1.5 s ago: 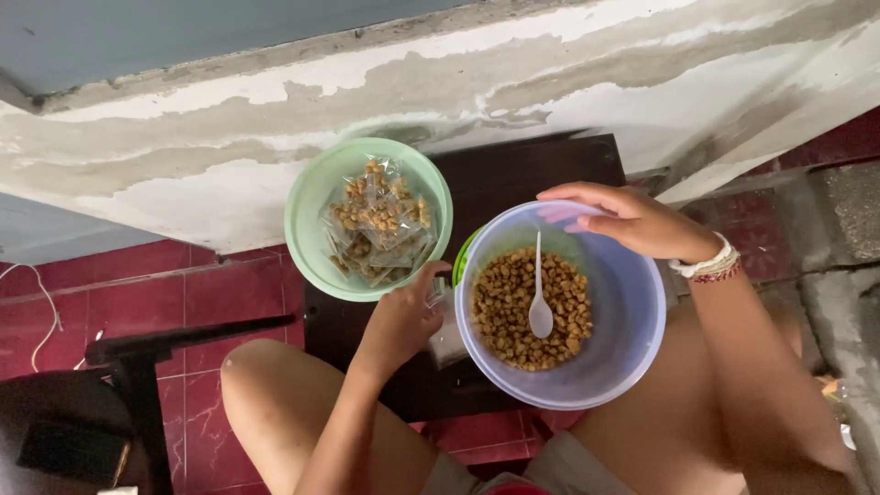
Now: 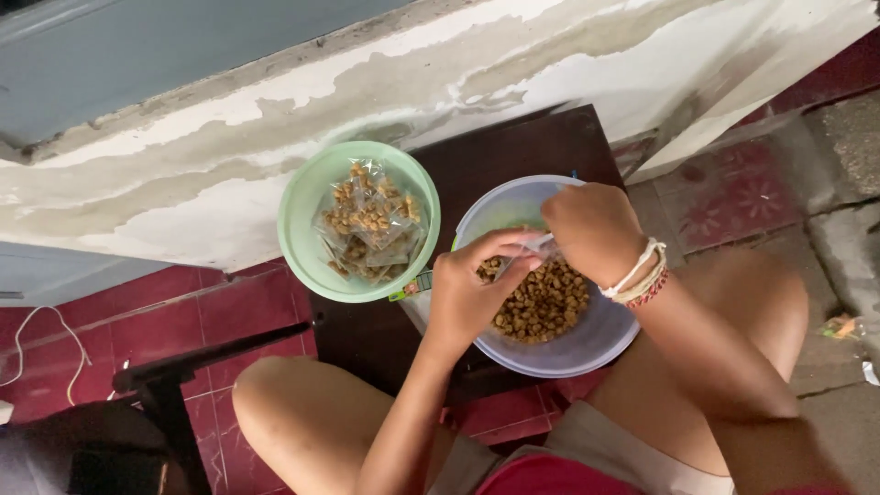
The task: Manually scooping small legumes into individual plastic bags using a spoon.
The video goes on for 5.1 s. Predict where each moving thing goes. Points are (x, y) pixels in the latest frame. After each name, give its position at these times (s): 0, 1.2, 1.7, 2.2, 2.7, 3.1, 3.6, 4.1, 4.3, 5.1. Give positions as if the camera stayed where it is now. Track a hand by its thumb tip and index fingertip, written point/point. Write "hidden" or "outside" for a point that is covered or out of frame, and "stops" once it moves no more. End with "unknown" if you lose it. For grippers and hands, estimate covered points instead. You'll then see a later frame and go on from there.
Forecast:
white plastic spoon: hidden (526, 273) (495, 271) (489, 274) (491, 269) (493, 272) (493, 269) (495, 264) (494, 265) (526, 267)
left hand: (545, 260)/(543, 233) (526, 254)/(530, 231) (526, 250)/(526, 229) (527, 252)/(527, 231) (527, 251)/(526, 230) (527, 251)/(526, 230) (529, 249)/(526, 226) (525, 248)/(517, 215) stops
right hand: (555, 219)/(563, 234) (572, 244)/(569, 244) (563, 230)/(562, 231) (561, 243)/(557, 239) (558, 240)/(553, 240) (548, 247)/(559, 248) (549, 244)/(553, 242) (551, 236)/(560, 246) (544, 237)/(551, 245) (539, 255)/(557, 264)

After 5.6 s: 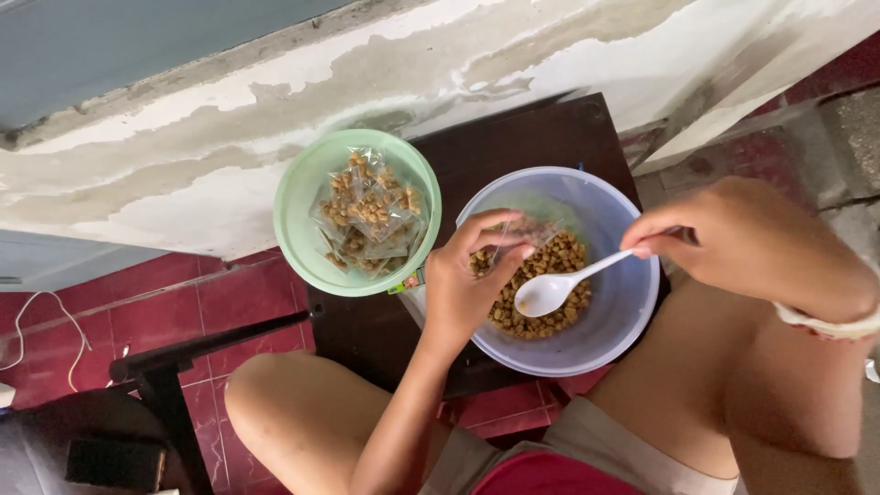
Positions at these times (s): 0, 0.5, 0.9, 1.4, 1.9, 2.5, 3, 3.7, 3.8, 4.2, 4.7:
white plastic spoon: (567, 282) (629, 236) (610, 208) (622, 164) (561, 250) (552, 274) (544, 296) (554, 251) (565, 231) (600, 166) (576, 186)
left hand: (529, 251)/(516, 215) (530, 253)/(518, 218) (532, 253)/(520, 218) (527, 251)/(520, 217) (523, 248)/(519, 216) (530, 246)/(522, 212) (517, 240)/(519, 239) (530, 249)/(504, 212) (524, 244)/(501, 210) stops
right hand: (640, 243)/(627, 249) (752, 221)/(733, 217) (724, 199)/(705, 195) (755, 164)/(735, 169) (618, 233)/(609, 244) (586, 251)/(604, 266) (570, 268)/(593, 276) (612, 223)/(604, 227) (632, 204)/(627, 205) (714, 156)/(699, 150) (685, 168)/(681, 171)

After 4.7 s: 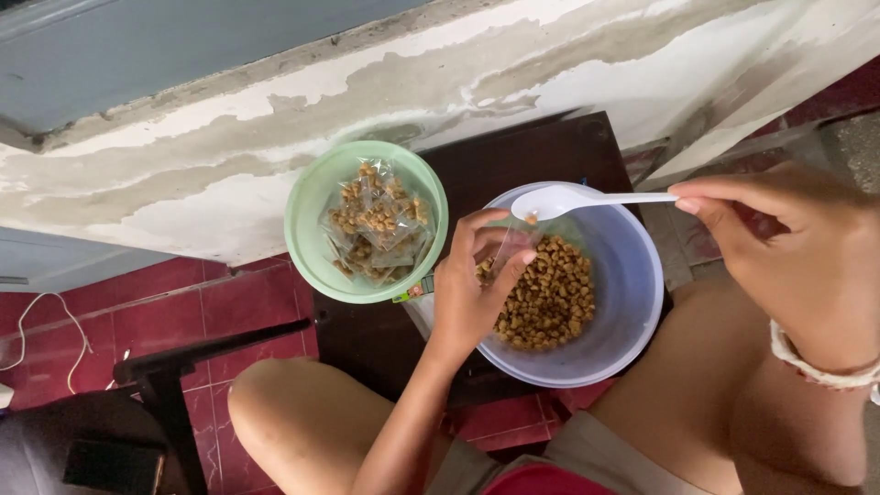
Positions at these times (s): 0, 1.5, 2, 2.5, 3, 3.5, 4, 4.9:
white plastic spoon: (583, 199) (532, 273) (526, 283) (520, 291) (524, 287) (529, 299) (533, 281) (527, 287)
right hand: (688, 185)/(684, 187) (550, 260)/(552, 259) (554, 263)/(554, 268) (542, 274)/(562, 283) (554, 280)/(580, 302) (549, 289)/(559, 288) (559, 264)/(564, 276) (560, 262)/(566, 265)

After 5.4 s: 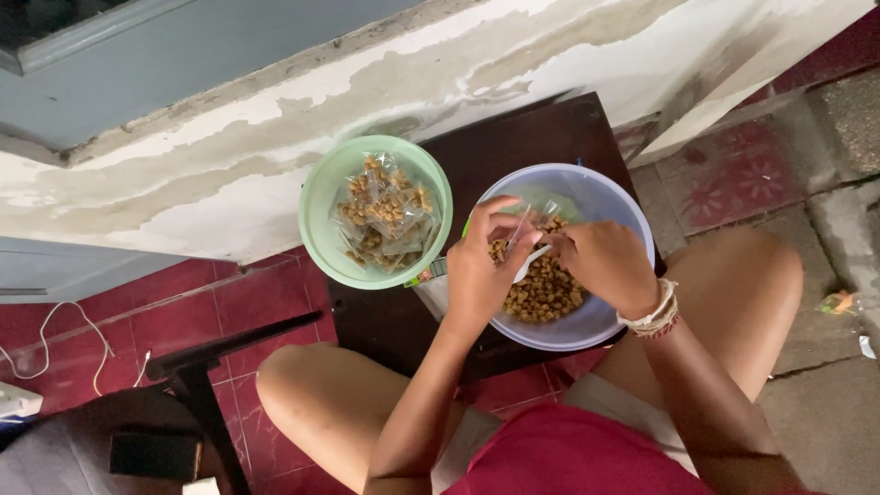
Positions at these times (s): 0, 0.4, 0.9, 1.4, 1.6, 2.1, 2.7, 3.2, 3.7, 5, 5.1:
white plastic spoon: (529, 260) (529, 261) (526, 268) (534, 261) (552, 251) (621, 190) (585, 189) (607, 172) (552, 227) (522, 267) (522, 268)
left hand: (540, 234)/(516, 202) (539, 235)/(515, 201) (539, 234)/(515, 202) (534, 233)/(510, 201) (528, 232)/(505, 201) (540, 240)/(509, 203) (537, 238)/(508, 202) (521, 229)/(503, 202) (526, 227)/(504, 194) stops
right hand: (566, 236)/(567, 236) (558, 241)/(561, 253) (554, 241)/(558, 257) (567, 231)/(581, 264) (614, 224)/(609, 253) (736, 181)/(704, 213) (698, 193)/(677, 223) (718, 184)/(693, 210) (584, 234)/(606, 263) (545, 258)/(580, 289) (545, 259)/(581, 290)

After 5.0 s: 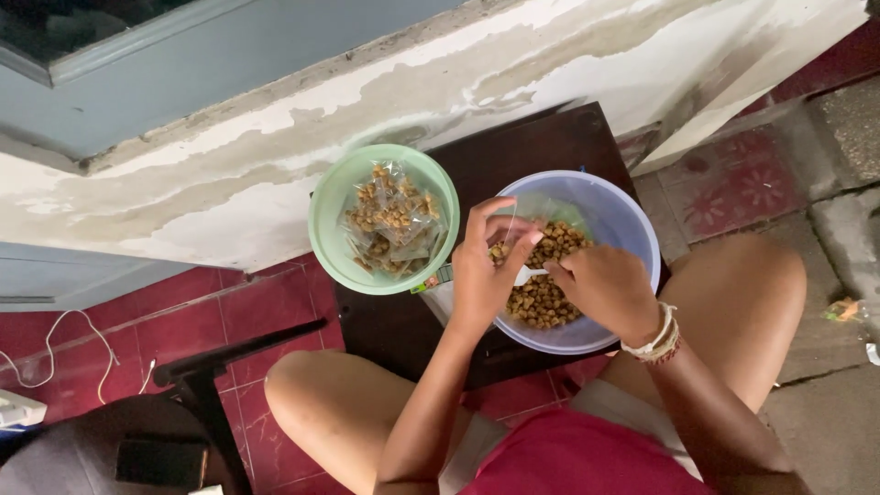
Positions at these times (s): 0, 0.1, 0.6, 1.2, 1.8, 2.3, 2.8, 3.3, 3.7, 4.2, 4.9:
white plastic spoon: (529, 274) (529, 274) (531, 275) (538, 283) (588, 260) (598, 193) (577, 195) (557, 253) (534, 260) stops
right hand: (552, 264)/(587, 295) (552, 265)/(588, 295) (551, 262)/(581, 301) (590, 263)/(599, 304) (667, 251)/(660, 290) (710, 193)/(684, 229) (681, 207)/(663, 229) (600, 250)/(633, 284) (558, 254)/(586, 284) (557, 258)/(583, 292) (585, 254)/(590, 289)

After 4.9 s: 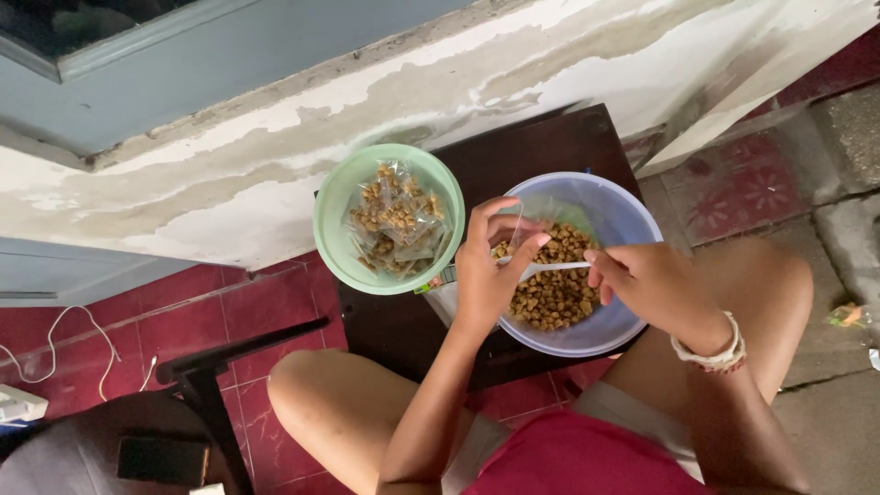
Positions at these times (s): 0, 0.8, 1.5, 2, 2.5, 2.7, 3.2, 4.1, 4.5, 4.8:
white plastic spoon: (542, 267) (612, 200) (591, 199) (582, 201) (584, 238) (551, 263) (538, 273) (522, 270) (537, 277) (534, 276)
small clear plastic bag: (520, 230) (520, 231) (519, 233) (519, 232) (516, 233) (520, 230) (522, 233) (529, 245) stops
left hand: (545, 237)/(517, 200) (548, 241)/(517, 203) (549, 241)/(516, 203) (549, 242)/(515, 203) (529, 230)/(518, 206) (520, 226)/(521, 202) (538, 231)/(525, 203) (569, 269)/(536, 216) (552, 241)/(532, 227) (542, 230)/(542, 227)
right hand: (593, 257)/(598, 292) (709, 204)/(691, 248) (695, 213)/(686, 247) (676, 222)/(677, 238) (642, 249)/(668, 281) (596, 267)/(628, 293) (568, 267)/(599, 297) (564, 270)/(594, 300) stops

